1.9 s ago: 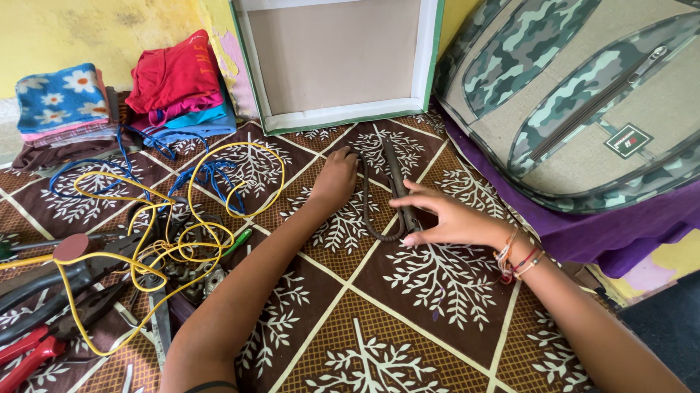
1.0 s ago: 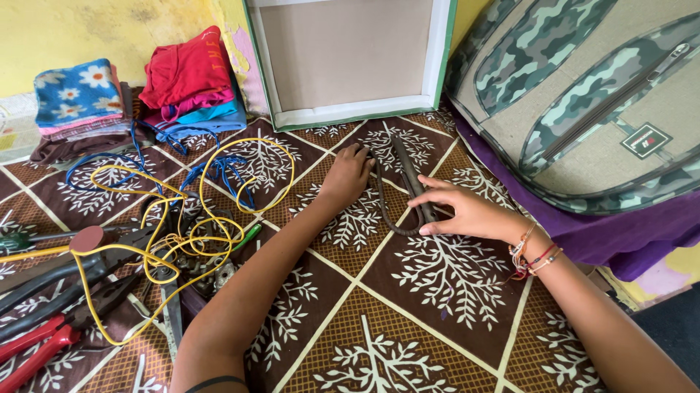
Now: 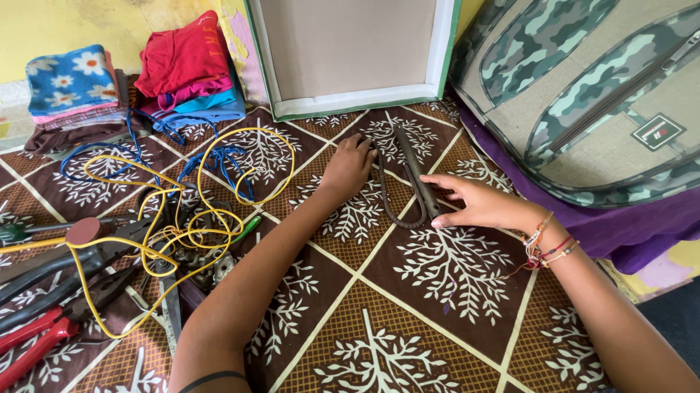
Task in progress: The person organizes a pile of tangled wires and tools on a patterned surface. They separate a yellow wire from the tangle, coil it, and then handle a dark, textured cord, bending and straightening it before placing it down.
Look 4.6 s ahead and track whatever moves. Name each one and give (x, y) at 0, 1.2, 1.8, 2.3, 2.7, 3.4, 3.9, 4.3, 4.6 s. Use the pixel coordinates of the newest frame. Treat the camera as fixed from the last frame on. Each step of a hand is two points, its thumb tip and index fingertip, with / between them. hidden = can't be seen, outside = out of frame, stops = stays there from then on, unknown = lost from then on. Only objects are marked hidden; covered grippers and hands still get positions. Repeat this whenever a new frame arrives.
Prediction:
dark textured cord: (384, 191) (384, 190) (383, 191) (366, 181) stops
left hand: (375, 151)/(368, 140) (375, 152)/(368, 143) (375, 152)/(362, 126) (374, 151)/(363, 129) (371, 150)/(359, 126) (288, 241)/(276, 239) (201, 268)/(215, 253) (202, 259)/(217, 234) (188, 249)/(193, 229)
right hand: (433, 226)/(418, 177) (434, 227)/(430, 161) (432, 227)/(427, 163) (413, 209)/(418, 167) (413, 198)/(421, 154) (387, 243)/(360, 229) (258, 269)/(234, 247) (254, 242)/(251, 230) (254, 229)/(250, 216)

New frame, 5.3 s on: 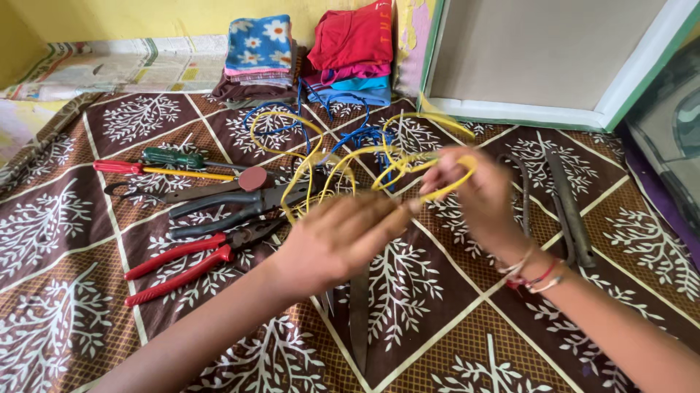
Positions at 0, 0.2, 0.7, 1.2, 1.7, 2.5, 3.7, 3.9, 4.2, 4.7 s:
long yellow wire with green end: (388, 164) (447, 131) (494, 118) (378, 146) (459, 155) (673, 85) outside outside (563, 81) outside
blue wire: (341, 133) (341, 133) (341, 133) (341, 133) (341, 133) (341, 133) (341, 133) (380, 143) (372, 142) (350, 136)
left hand: (393, 239)/(409, 207) (397, 233)/(387, 159) (346, 180)/(326, 160) (353, 165)/(349, 148) (481, 155)/(464, 150) (459, 168)/(450, 115) (460, 200)/(435, 169) (467, 205)/(454, 210) (433, 203)/(426, 210) (389, 169)/(382, 167)
right hand: (446, 168)/(432, 164) (539, 100)/(514, 105) (629, 69)/(595, 79) (447, 146)/(434, 138) (463, 161)/(440, 134) (693, 38)/(671, 82) outside outside outside outside

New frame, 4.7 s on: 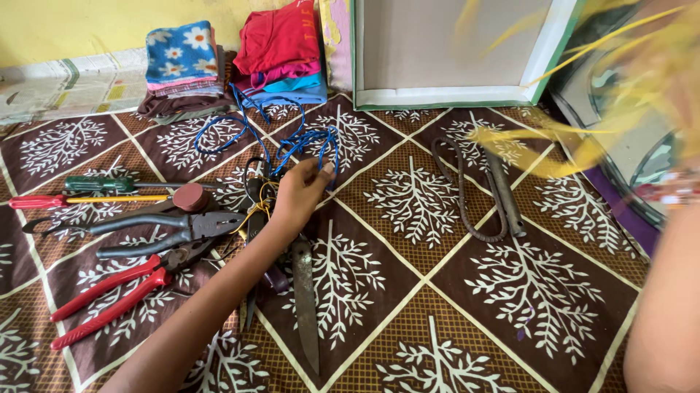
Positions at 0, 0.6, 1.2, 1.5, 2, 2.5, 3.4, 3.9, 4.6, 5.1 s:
long yellow wire with green end: (602, 98) (342, 321) (324, 316) (309, 292) (280, 269) (265, 252) (331, 309) (324, 300) (369, 315) (342, 266)
flat metal knife blade: (305, 297) (305, 297) (269, 310) (249, 291) (209, 256) (205, 240) (284, 270) (291, 276) (283, 247) (281, 250)
large black metal scissors: (254, 227) (254, 227) (249, 238) (246, 241) (209, 222) (184, 223) stops
short thin yellow wire: (260, 207) (242, 223) (226, 242) (210, 236) (185, 226) (172, 205) (169, 190) stops
left hand: (330, 168)/(327, 166) (279, 218)/(283, 206) (242, 245)/(247, 207) (237, 233)/(237, 205) (196, 188)/(199, 184) (168, 176)/(163, 172) (260, 217)/(262, 209) (311, 269)/(313, 227) (294, 246)/(303, 216) (295, 247)/(304, 218)
right hand: outside/(590, 8) (335, 280)/(325, 266) (299, 274)/(308, 258) (284, 260)/(292, 242) (245, 243)/(263, 223) (246, 223)/(266, 211) (322, 255)/(316, 246) (315, 249)/(310, 239) (347, 282)/(336, 284) (326, 216)/(341, 203)

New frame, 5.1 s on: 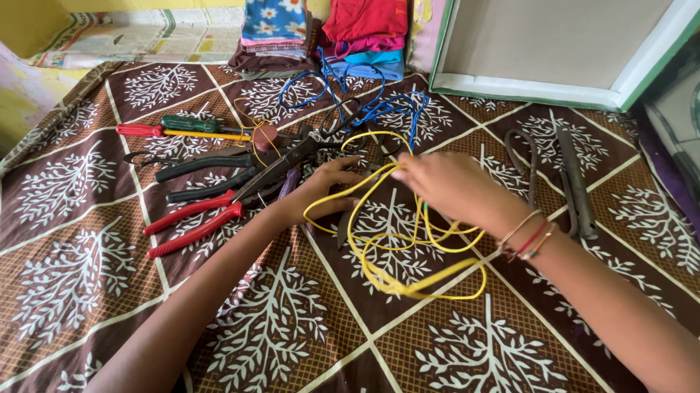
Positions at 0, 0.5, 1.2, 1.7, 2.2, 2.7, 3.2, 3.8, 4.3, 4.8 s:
long yellow wire with green end: (405, 229) (400, 277) (394, 279) (376, 289) (372, 284) (416, 223) (490, 155) (443, 169) (438, 179) (457, 176)
flat metal knife blade: (353, 202) (358, 198) (354, 203) (353, 201) (354, 203) (354, 200) (357, 201) (356, 202) (354, 204) (359, 186)
left hand: (357, 206)/(369, 180) (355, 206)/(367, 184) (357, 207)/(369, 186) (357, 208)/(368, 185) (357, 209)/(369, 180) (358, 208)/(369, 181) (361, 208)/(370, 185) (363, 206)/(370, 184) (363, 210)/(371, 186) (362, 207)/(365, 167)
right hand: (398, 178)/(412, 170) (367, 242)/(374, 227) (367, 254)/(367, 238) (362, 273)/(363, 246) (361, 284)/(350, 249) (419, 221)/(411, 197) (500, 135)/(513, 119) (381, 182)/(373, 156) (377, 176)/(373, 169) (412, 138)/(403, 140)

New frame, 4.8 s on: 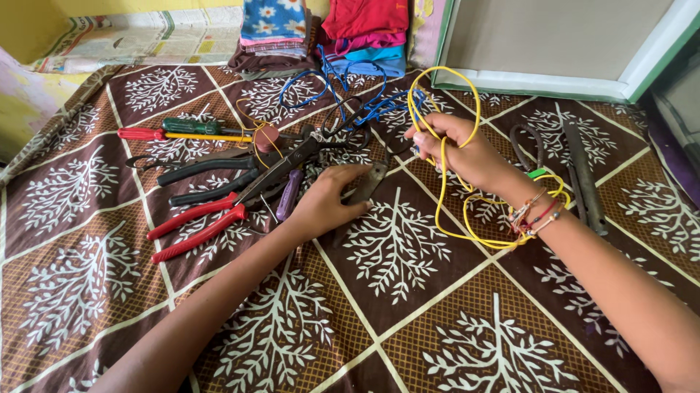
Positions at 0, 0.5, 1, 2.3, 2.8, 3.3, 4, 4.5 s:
long yellow wire with green end: (465, 175) (469, 151) (462, 177) (461, 157) (469, 178) (483, 173) stops
left hand: (367, 208)/(369, 166) (355, 189)/(360, 159) (373, 183)/(382, 191) (354, 179)/(362, 195) (354, 177)/(358, 193) (364, 187)/(371, 188) (368, 195)/(372, 193) (369, 193)/(374, 195)
right hand: (418, 137)/(409, 139) (445, 114)/(426, 118) (416, 150)/(399, 142) (407, 186)/(407, 168) (405, 218)/(398, 213) (414, 204)/(406, 193) (413, 212)/(405, 201) (412, 218)/(403, 206)

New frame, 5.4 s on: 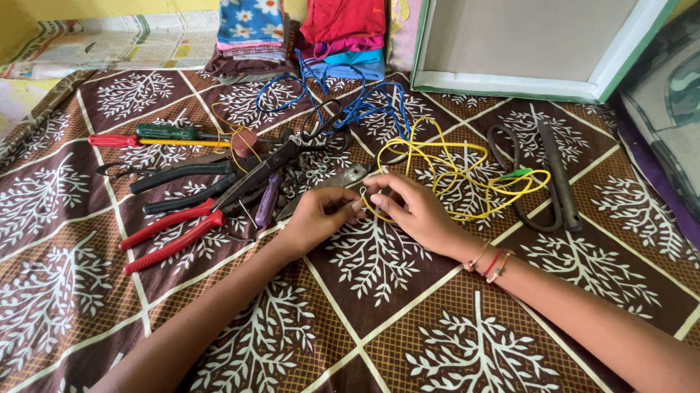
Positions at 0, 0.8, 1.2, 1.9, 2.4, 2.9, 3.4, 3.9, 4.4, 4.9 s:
right hand: (372, 200)/(367, 183) (374, 201)/(377, 201) (375, 201)/(382, 201) (374, 205)/(381, 202) (373, 210)/(382, 205) (377, 210)/(383, 204) (380, 198)/(383, 204) (381, 195)/(382, 198) (377, 209)/(376, 203) (377, 206)/(372, 199)

